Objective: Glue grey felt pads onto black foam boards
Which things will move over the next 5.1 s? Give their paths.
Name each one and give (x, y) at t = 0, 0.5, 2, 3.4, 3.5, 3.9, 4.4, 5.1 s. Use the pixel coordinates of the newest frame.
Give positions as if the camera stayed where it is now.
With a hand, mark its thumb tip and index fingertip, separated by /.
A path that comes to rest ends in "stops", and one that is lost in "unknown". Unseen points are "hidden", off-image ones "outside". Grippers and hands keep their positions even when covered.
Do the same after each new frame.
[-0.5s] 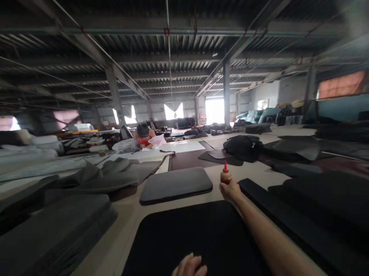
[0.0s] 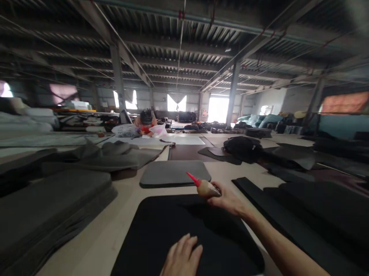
glue bottle with red nozzle: (206, 189) (183, 216) (158, 219) (152, 227) (153, 220) (157, 191) (179, 184) (240, 186)
left hand: (203, 274)/(206, 250) outside/(206, 251) outside/(205, 252) outside/(206, 251) outside/(205, 251) outside/(205, 252) outside/(206, 253) (193, 259)/(198, 248)
right hand: (211, 200)/(208, 188) (182, 217)/(183, 200) (152, 218)/(152, 208) (144, 224)/(145, 216) (146, 217)/(146, 209) (153, 190)/(155, 185) (177, 180)/(179, 177) (238, 183)/(239, 178)

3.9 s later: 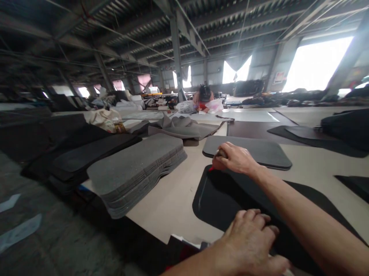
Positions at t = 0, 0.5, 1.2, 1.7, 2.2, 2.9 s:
glue bottle with red nozzle: (219, 160) (245, 159) (361, 186) outside outside (340, 256)
left hand: (298, 273)/(279, 231) (293, 267)/(280, 232) (264, 229)/(268, 223) (257, 225)/(241, 189) (257, 224)/(241, 190) (234, 187)/(239, 182)
right hand: (219, 157)/(220, 153) (245, 154)/(246, 151) (359, 179)/(362, 174) outside outside (342, 247)/(332, 229)

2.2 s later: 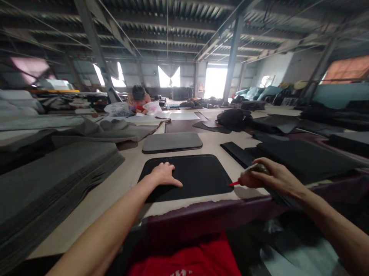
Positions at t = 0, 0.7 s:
glue bottle with red nozzle: (253, 177) (209, 178)
left hand: (182, 187)/(174, 170) (167, 170)/(172, 166)
right hand: (251, 172)/(251, 167) (208, 174)/(208, 168)

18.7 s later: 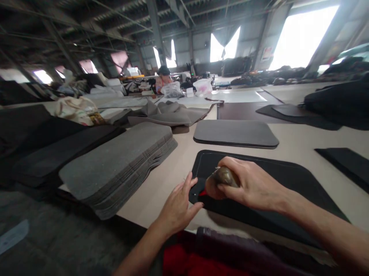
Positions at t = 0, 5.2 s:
grey felt pad: (121, 153) (126, 146)
left hand: (198, 204)/(192, 172) (96, 166)/(94, 170)

